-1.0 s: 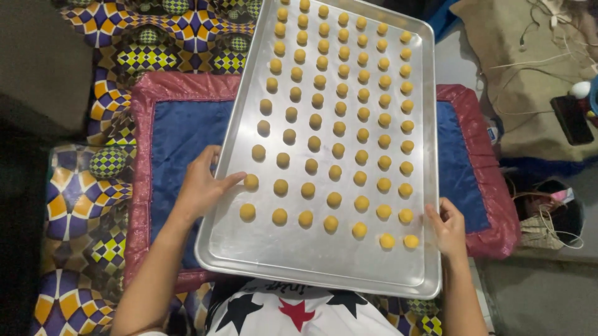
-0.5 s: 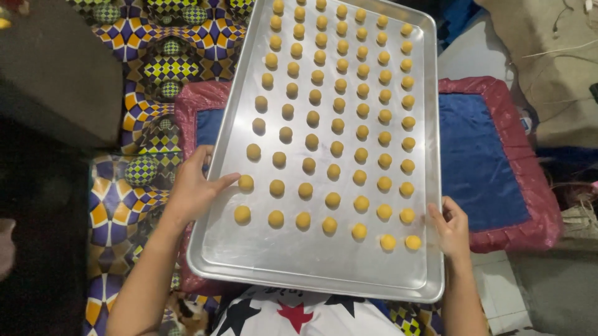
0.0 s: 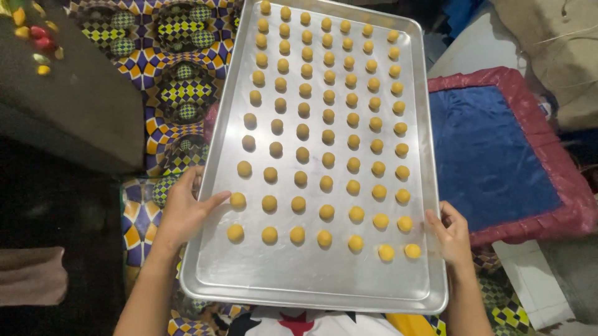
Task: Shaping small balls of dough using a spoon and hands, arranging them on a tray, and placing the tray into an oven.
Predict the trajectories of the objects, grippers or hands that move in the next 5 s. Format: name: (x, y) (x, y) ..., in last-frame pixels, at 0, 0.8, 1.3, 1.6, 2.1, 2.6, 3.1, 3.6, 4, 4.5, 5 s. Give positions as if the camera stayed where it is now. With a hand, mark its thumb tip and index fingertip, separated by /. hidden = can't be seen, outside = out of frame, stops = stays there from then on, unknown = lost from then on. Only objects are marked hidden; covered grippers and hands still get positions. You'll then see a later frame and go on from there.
metal baking tray with dough balls: (322, 145) (289, 137) (257, 142) (225, 130) (185, 105) (206, 73) (240, 54) (248, 61) (255, 79) (265, 82) (282, 81)
left hand: (231, 199)/(213, 177) (195, 206)/(177, 183) (159, 213)/(143, 191) (124, 202)/(110, 182) (86, 176)/(73, 159) (127, 134)/(111, 127) (169, 114)/(154, 106) (178, 107)/(166, 100) (192, 121)/(180, 114) (199, 123)/(190, 118) (218, 111)/(207, 108)
right hand: (425, 211)/(425, 221) (397, 199)/(396, 198) (370, 198)/(369, 199) (344, 185)/(343, 186) (305, 147)/(302, 145) (313, 108)/(316, 114) (337, 102)/(340, 107) (338, 99)/(340, 105) (342, 103)/(344, 109) (348, 104)/(351, 112) (358, 104)/(363, 112)

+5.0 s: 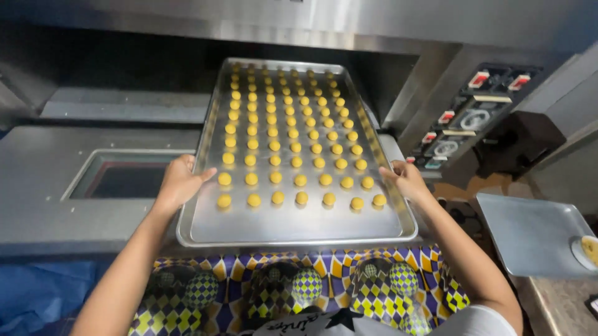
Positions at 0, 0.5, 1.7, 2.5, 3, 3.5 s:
metal baking tray with dough balls: (292, 140) (296, 146) (179, 153) (179, 153) hidden hidden
steel oven door with window: (168, 177) (168, 177) (168, 177) (63, 254) outside (6, 285)
left hand: (212, 172)/(200, 166) (235, 171)/(218, 170) (203, 228)/(195, 211) (158, 296)/(173, 289) (14, 276)/outside (56, 287)/(3, 238)
right hand: (379, 171)/(384, 179) (378, 171)/(387, 172) (253, 203)/(235, 197) (258, 261)/(254, 258) (170, 200)/(166, 181) (188, 249)/(170, 217)

